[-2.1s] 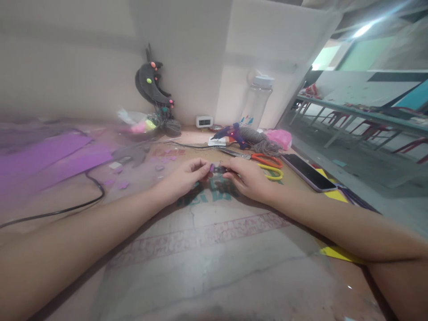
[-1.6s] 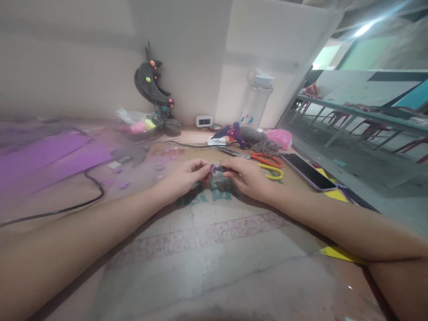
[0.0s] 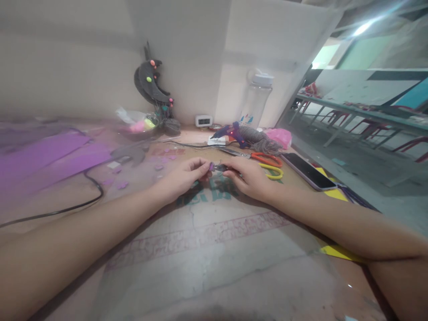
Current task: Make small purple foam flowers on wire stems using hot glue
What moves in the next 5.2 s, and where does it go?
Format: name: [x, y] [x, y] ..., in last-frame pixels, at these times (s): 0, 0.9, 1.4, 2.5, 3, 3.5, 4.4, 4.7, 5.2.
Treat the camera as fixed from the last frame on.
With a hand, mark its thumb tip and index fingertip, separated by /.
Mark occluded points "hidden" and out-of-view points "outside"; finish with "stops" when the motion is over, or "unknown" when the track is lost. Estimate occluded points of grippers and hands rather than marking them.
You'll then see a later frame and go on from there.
small purple foam piece: [211, 167] [212, 167] [212, 168] [211, 167] [211, 166] [212, 166] [215, 172] [218, 179] [220, 168]
small metal thread snips: [223, 168] [223, 167] [223, 167] [222, 166] [222, 167] [222, 167] [230, 168] [231, 174] [231, 164]
left hand: [217, 165]/[210, 174] [217, 165]/[210, 175] [215, 165]/[209, 175] [215, 164]/[210, 173] [215, 164]/[210, 173] [216, 164]/[211, 173] [219, 170]/[214, 178] [222, 177]/[214, 186] [217, 168]/[215, 176]

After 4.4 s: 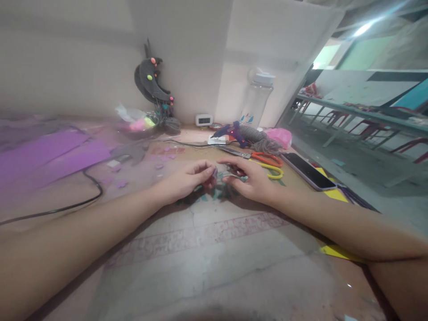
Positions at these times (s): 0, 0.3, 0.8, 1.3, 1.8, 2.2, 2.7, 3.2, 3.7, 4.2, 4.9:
left hand: [219, 169]/[214, 178] [222, 177]/[215, 185] [218, 168]/[216, 176] [217, 171]/[214, 177] [212, 168]/[207, 174] [213, 170]/[210, 174] [213, 171]/[210, 176] [212, 164]/[208, 171] [215, 169]/[212, 175] [216, 170]/[213, 176] [215, 167]/[210, 173]
right hand: [223, 178]/[216, 165] [225, 176]/[214, 173] [223, 166]/[221, 170] [224, 165]/[220, 166] [224, 169]/[219, 162] stops

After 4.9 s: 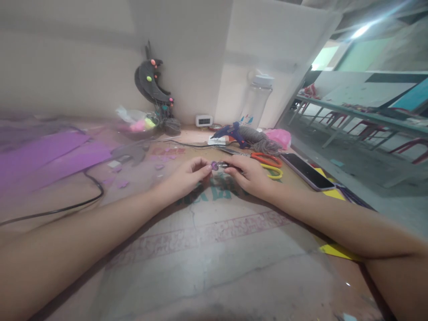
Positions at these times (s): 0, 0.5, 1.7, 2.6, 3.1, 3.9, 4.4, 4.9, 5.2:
small purple foam piece: [215, 166] [215, 165] [217, 168] [240, 211] [228, 191] [214, 167] [217, 170] [214, 169] [212, 167]
left hand: [215, 167]/[210, 174] [214, 166]/[211, 173] [216, 165]/[211, 178] [235, 220]/[251, 212] [220, 196]/[229, 200] [214, 168]/[211, 162] [218, 171]/[215, 165] [215, 169]/[215, 174] [215, 166]/[213, 173]
right hand: [224, 169]/[218, 164] [225, 168]/[218, 165] [221, 171]/[223, 173] [222, 165]/[221, 168] [222, 166]/[219, 168] [219, 173]/[217, 174] [219, 176]/[215, 175] [223, 168]/[221, 167] [225, 166]/[218, 162]

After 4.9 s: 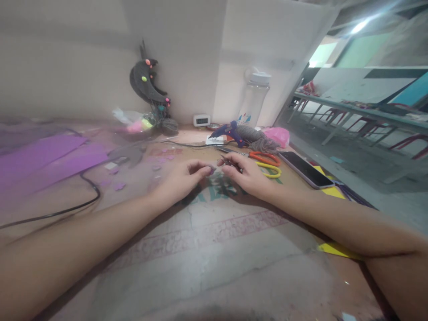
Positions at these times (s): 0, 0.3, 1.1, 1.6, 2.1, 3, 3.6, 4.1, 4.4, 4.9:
small metal thread snips: [227, 162] [222, 161] [219, 168] [220, 167] [221, 166] [220, 166] [226, 166] [227, 165] [225, 168] [222, 162]
left hand: [212, 169]/[212, 174] [212, 166]/[210, 173] [216, 171]/[213, 178] [218, 171]/[211, 177] [216, 170]/[211, 176] [216, 169]/[211, 175] [209, 167]/[213, 165] [208, 175]/[218, 169] [214, 172]/[216, 172] [210, 164]/[208, 172]
right hand: [220, 168]/[218, 166] [222, 166]/[215, 162] [218, 174]/[214, 168] [219, 173]/[215, 168] [219, 170]/[217, 169] [220, 171]/[216, 167] [218, 172]/[222, 174] [217, 171]/[217, 176] [216, 172]/[218, 176] [222, 165]/[216, 162]

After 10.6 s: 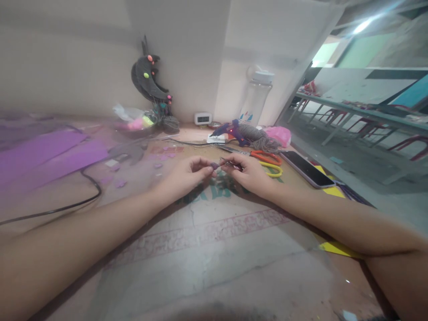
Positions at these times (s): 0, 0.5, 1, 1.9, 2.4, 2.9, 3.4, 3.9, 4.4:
small purple foam piece: [215, 166] [217, 169] [214, 173] [217, 173] [216, 175] [218, 172] [213, 165] stops
right hand: [222, 167]/[220, 165] [225, 171]/[220, 169] [223, 170]/[217, 170] [222, 169]/[224, 176] [219, 173]/[219, 180] [218, 171]/[221, 176] [223, 165]/[216, 159] stops

